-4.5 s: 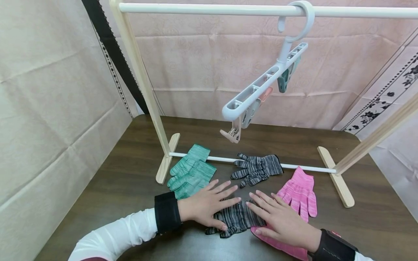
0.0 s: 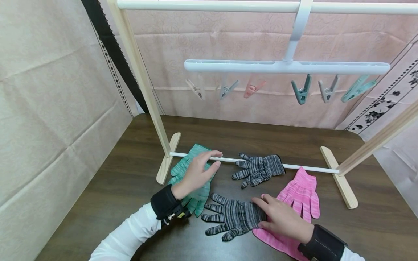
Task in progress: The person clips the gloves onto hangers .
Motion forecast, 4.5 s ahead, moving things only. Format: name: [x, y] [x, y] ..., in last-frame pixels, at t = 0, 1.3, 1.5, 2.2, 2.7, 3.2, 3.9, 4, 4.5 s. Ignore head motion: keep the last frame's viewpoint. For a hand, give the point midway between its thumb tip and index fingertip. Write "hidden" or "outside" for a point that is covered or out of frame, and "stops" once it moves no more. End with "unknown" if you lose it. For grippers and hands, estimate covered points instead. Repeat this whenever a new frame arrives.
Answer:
gray-black striped knit glove: [236, 216] [237, 215] [238, 212] [243, 207] stops
left hand: [220, 158] [206, 130] [206, 125] [203, 108] [208, 103] [209, 94] [214, 89] [209, 88] [193, 83]
right hand: [254, 213] [259, 208] [260, 206] [260, 198] stops

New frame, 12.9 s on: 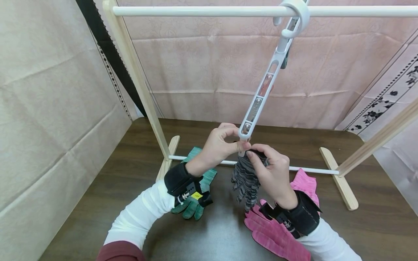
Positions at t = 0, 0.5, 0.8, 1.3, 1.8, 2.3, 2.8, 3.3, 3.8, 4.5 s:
gray-black striped knit glove: [246, 178] [247, 179] [241, 166] [244, 165] [244, 165] [241, 162] [238, 162] [237, 160] [236, 159] [226, 151]
left hand: [247, 143] [246, 145] [242, 141] [240, 139] [235, 141] [230, 143] [225, 143] [209, 148] [221, 164] [255, 171]
right hand: [248, 150] [247, 152] [245, 153] [245, 159] [242, 161] [240, 164] [238, 167] [236, 167] [234, 169] [232, 173]

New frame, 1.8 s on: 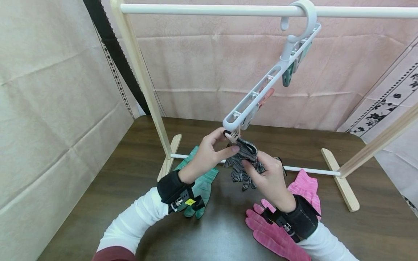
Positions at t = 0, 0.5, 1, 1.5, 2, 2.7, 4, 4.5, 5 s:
gray-black striped knit glove: [243, 159] [240, 157] [238, 156] [236, 155] [235, 154] [227, 147] [210, 102] stops
left hand: [236, 139] [231, 141] [226, 141] [211, 144] [222, 160] [254, 168] [220, 129] [215, 120] [215, 115]
right hand: [243, 158] [240, 161] [238, 164] [237, 165] [235, 166] [233, 171] [237, 172] [240, 171] [243, 171]

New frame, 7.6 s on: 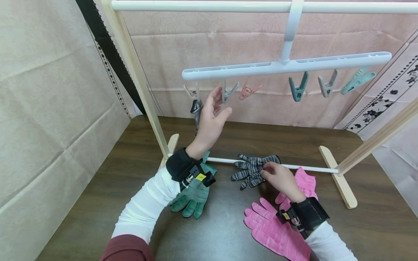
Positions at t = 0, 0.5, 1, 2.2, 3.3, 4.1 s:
gray-black striped knit glove: [256, 168] [256, 168] [254, 168] [250, 173] stops
right hand: [262, 170] [266, 172] [266, 169] [270, 163] [271, 162] [275, 162]

